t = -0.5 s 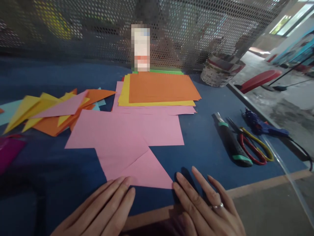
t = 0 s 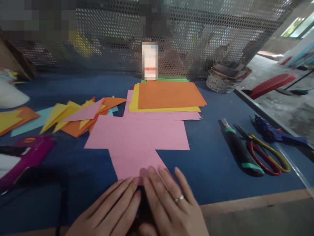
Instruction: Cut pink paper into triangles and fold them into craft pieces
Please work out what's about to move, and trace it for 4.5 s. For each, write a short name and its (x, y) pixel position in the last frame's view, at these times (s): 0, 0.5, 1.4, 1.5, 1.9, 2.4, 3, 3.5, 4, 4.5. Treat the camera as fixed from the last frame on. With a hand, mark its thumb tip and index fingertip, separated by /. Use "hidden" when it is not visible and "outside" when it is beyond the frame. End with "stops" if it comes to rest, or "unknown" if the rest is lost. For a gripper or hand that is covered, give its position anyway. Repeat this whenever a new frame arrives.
folded pink paper: (138, 165) (138, 166) (137, 170) (138, 170) (130, 168) (127, 160) (120, 216) (141, 206) (139, 202) (146, 187)
left hand: (135, 228)/(139, 193) (128, 235)/(127, 193) (122, 202)/(129, 184) (123, 205)/(130, 184) (109, 194)/(112, 174) (97, 189)/(97, 166) (82, 223)/(116, 205) (112, 225)/(134, 199) (110, 196)/(126, 179) (119, 186)/(125, 179)
right hand: (152, 209)/(147, 180) (151, 219)/(149, 181) unknown

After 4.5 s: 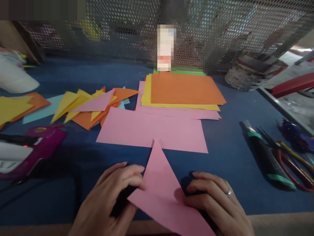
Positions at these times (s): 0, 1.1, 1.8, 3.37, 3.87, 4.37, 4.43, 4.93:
folded pink paper: (164, 193) (167, 172) stops
left hand: (136, 189)/(141, 181) (142, 177)/(142, 159) (133, 208)/(153, 192) unknown
right hand: (194, 199)/(188, 202) (182, 188)/(190, 194) (185, 194)/(177, 184) (203, 214)/(189, 206) (177, 219)/(163, 200) (179, 208)/(166, 200) (179, 210)/(167, 201) (210, 232)/(189, 206)

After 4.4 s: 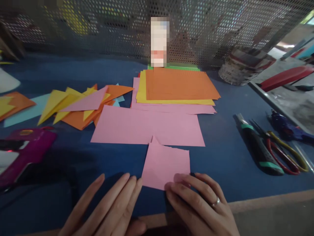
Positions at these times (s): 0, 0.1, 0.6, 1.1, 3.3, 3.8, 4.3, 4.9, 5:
folded pink paper: (166, 167) (166, 167) (167, 168) (168, 169) (166, 169) (156, 194) (127, 222) outside (158, 233)
right hand: (180, 200)/(167, 194) (180, 202)/(168, 194) (211, 219)/(189, 197) (225, 219)/(200, 205) (177, 178)/(179, 148) (203, 223)/outside outside unknown

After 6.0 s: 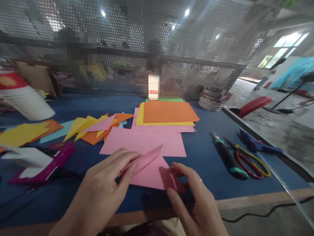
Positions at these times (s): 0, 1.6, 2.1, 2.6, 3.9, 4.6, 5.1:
folded pink paper: (153, 170) hidden (154, 179) (152, 179) (155, 183) stops
black and green utility knife: (228, 158) (228, 158) (227, 149) (211, 224) (204, 235) outside outside
right hand: (172, 189)/(174, 166) (197, 161)/(193, 147) (229, 155)/(227, 145) outside/(201, 200) outside/(188, 206) outside/(184, 208) outside/(181, 209)

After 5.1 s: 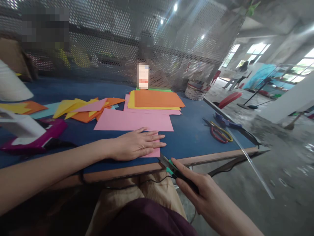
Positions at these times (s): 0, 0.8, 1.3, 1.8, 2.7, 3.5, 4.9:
folded pink paper: (148, 146) (147, 146) (140, 150) (140, 154) hidden hidden (140, 154)
black and green utility knife: (180, 175) (181, 175) (180, 172) (178, 170) (173, 174) (169, 177) (159, 181)
right hand: (179, 178)/(169, 157) (180, 176)/(170, 156) (180, 175)/(170, 156) (178, 172)/(168, 155) (174, 177)/(163, 157) (170, 180)/(160, 158) (162, 185)/(148, 163)

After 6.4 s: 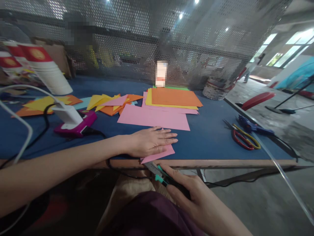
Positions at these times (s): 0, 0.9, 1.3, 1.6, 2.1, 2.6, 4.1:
folded pink paper: (158, 149) (157, 149) (157, 150) (157, 149) (157, 150) (156, 147) (132, 76)
black and green utility knife: (168, 180) (167, 180) (167, 181) (164, 180) (215, 155) (216, 134) (221, 130)
right hand: (170, 186)/(159, 159) (170, 187)/(159, 158) (170, 188)/(158, 160) (168, 188)/(156, 159) (213, 161)/(212, 140) (208, 137)/(206, 126) (164, 111)/(165, 110)

